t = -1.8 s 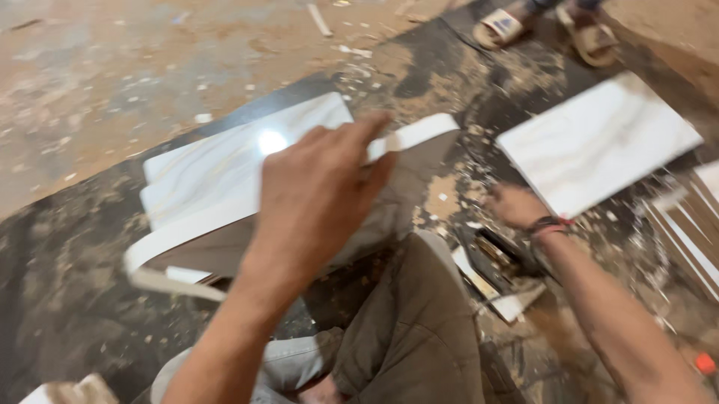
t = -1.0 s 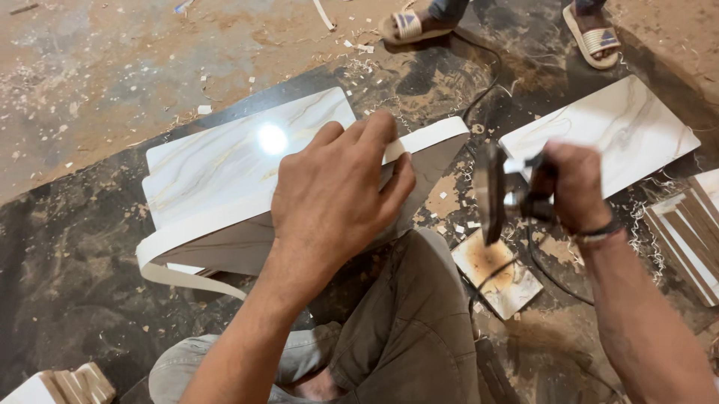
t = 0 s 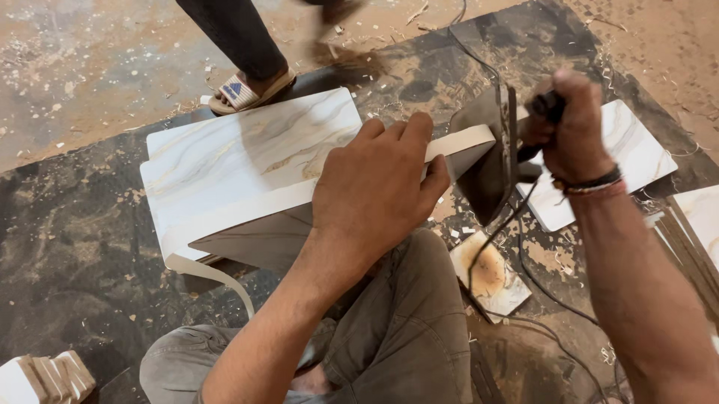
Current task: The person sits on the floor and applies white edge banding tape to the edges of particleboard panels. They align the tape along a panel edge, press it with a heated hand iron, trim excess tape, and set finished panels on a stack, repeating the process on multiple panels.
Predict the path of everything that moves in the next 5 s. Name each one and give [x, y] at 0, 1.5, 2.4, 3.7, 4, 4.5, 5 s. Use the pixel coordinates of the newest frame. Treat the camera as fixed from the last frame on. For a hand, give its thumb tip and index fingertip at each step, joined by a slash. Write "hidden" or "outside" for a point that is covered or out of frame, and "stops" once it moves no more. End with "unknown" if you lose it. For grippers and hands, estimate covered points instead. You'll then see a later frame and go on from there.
large marble-patterned panel: [337, 219] [356, 218] [384, 203] [278, 236] [290, 230] [289, 240] [334, 221]
electric hand iron: [506, 148] [473, 148] [525, 139] [395, 161] [432, 142] [348, 175] [522, 130]
white edge banding strip: [281, 200] [233, 214] [240, 211] [243, 193] [246, 190] [243, 198] [266, 202]
left hand: [441, 159]/[415, 140] [384, 173]/[351, 176] [384, 170]/[352, 183] [235, 208]/[221, 193] [235, 208]/[223, 189] [233, 215]/[219, 196] [237, 229]/[220, 208]
right hand: [562, 75]/[555, 110] [446, 57]/[487, 76] [548, 31]/[561, 70] [374, 62]/[357, 46] [394, 50]/[395, 42] [277, 94]/[317, 81] [536, 28]/[551, 70]

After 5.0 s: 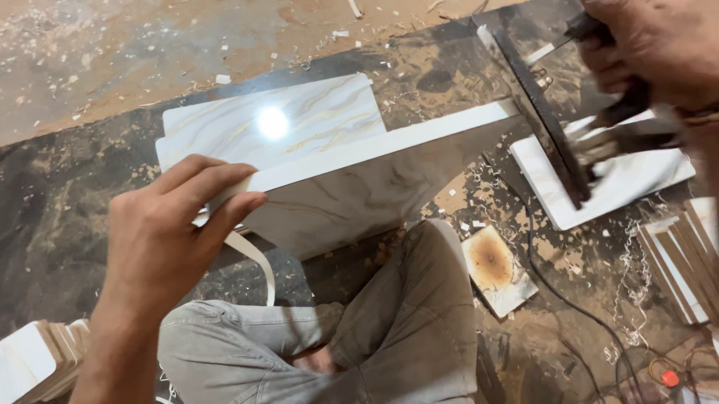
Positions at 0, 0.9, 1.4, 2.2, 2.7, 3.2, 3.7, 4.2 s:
large marble-patterned panel: [359, 196] hidden hidden [343, 186] [347, 184] [351, 178] [331, 209] [351, 175]
electric hand iron: [562, 112] [563, 282] [506, 255] [506, 255] [506, 255] [506, 255] [510, 256] [514, 257]
white edge banding strip: [292, 173] hidden hidden [294, 154] [287, 149] [287, 146] [261, 153] [276, 148]
right hand: [579, 8]/[591, 54] [546, 253]/[558, 267] [492, 202]/[491, 209] [341, 85]/[338, 41] [420, 69]/[401, 4] [485, 51]/[453, 10] [252, 197]/[219, 71] [505, 220]/[514, 218]

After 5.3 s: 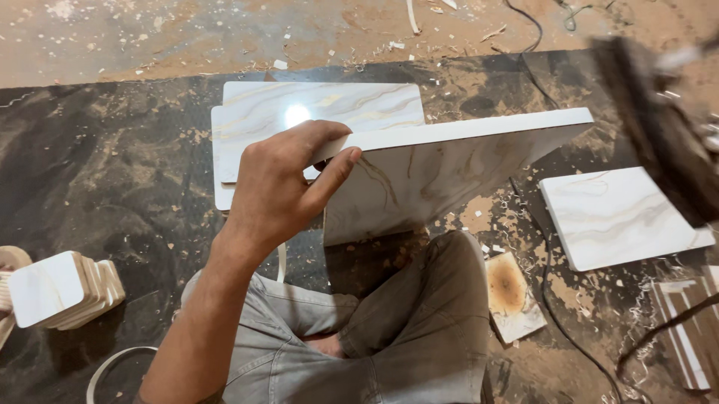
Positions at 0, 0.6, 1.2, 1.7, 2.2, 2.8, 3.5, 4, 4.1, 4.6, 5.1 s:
large marble-patterned panel: [421, 180] [386, 185] [389, 187] [406, 170] [403, 197] [411, 177] [421, 193] [414, 206] [410, 207] [416, 205] [405, 185]
electric hand iron: [663, 123] [461, 123] [328, 133] [470, 108] [311, 137] [462, 118] [329, 144] [330, 154] [327, 153] [309, 159] [471, 130]
white edge banding strip: [376, 139] [361, 130] [348, 136] [360, 122] [527, 111] [361, 128] [276, 249] [288, 250] [287, 251] [287, 248] [352, 139]
left hand: [355, 152]/[343, 136] [351, 145]/[343, 120] [354, 155]/[351, 132] [348, 155]/[351, 133] [346, 157]/[345, 139] [345, 161]/[350, 138] [357, 172]/[357, 160] [342, 181]/[347, 184] [344, 181]/[349, 185] [347, 182]/[352, 190] [340, 177]/[348, 161]
right hand: [662, 75]/[641, 79] [466, 24]/[484, 38] [348, 35]/[371, 29] [470, 19]/[480, 11] [349, 72]/[328, 43] [457, 45]/[462, 25] [317, 112]/[290, 68] [254, 120]/[232, 80] [225, 129]/[235, 83] [225, 127]/[236, 84] [463, 91]/[441, 73]

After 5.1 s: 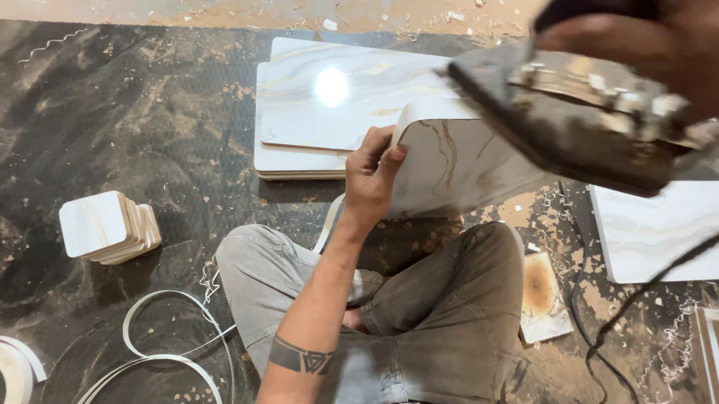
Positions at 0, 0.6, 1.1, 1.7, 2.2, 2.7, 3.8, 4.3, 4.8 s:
large marble-patterned panel: [472, 166] [429, 153] [447, 162] [496, 162] [483, 174] [503, 158] hidden hidden [467, 161]
electric hand iron: [573, 112] [666, 309] [543, 292] [552, 292] stops
white edge banding strip: [421, 110] [406, 95] [439, 112] [444, 115] [332, 209] [460, 97] hidden hidden [505, 94]
left hand: [404, 149]/[410, 134] [331, 154]/[321, 174] [347, 180]/[353, 139] [397, 153]/[403, 151] [407, 140]/[414, 136] [410, 131]/[408, 94] unknown
right hand: [563, 68]/[540, 44] [691, 274]/[684, 276] [537, 271]/[542, 264] [554, 73]/[527, 12] [355, 114]/[365, 84] [609, 175]/[624, 74] unknown

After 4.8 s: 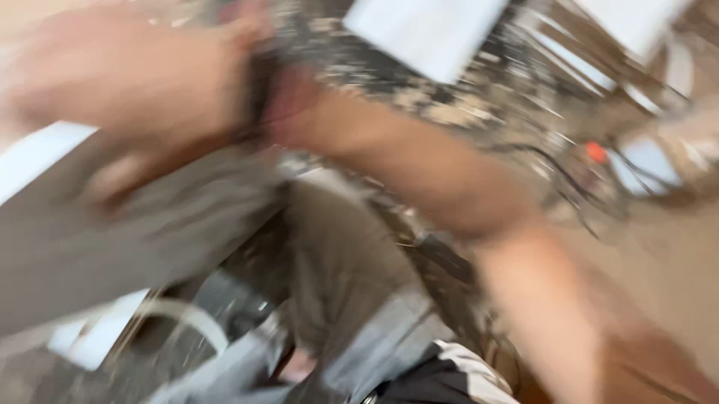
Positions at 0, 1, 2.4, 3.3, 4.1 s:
large marble-patterned panel: [124, 236] [203, 223] [183, 293] [183, 285] [184, 291]
electric hand iron: [401, 152] [401, 152] [401, 152] [386, 145] [304, 85]
white edge banding strip: [39, 155] [181, 202] [153, 288] [164, 274] [161, 279]
left hand: [23, 274]/outside [124, 300]/[104, 282] [237, 205]/[208, 181] [252, 166]/[236, 162] [256, 160]/[238, 158]
right hand: [130, 187]/[50, 123] [280, 127]/[254, 93] [277, 149]/[258, 126] [370, 116]/[383, 131] [251, 32]/[308, 48]

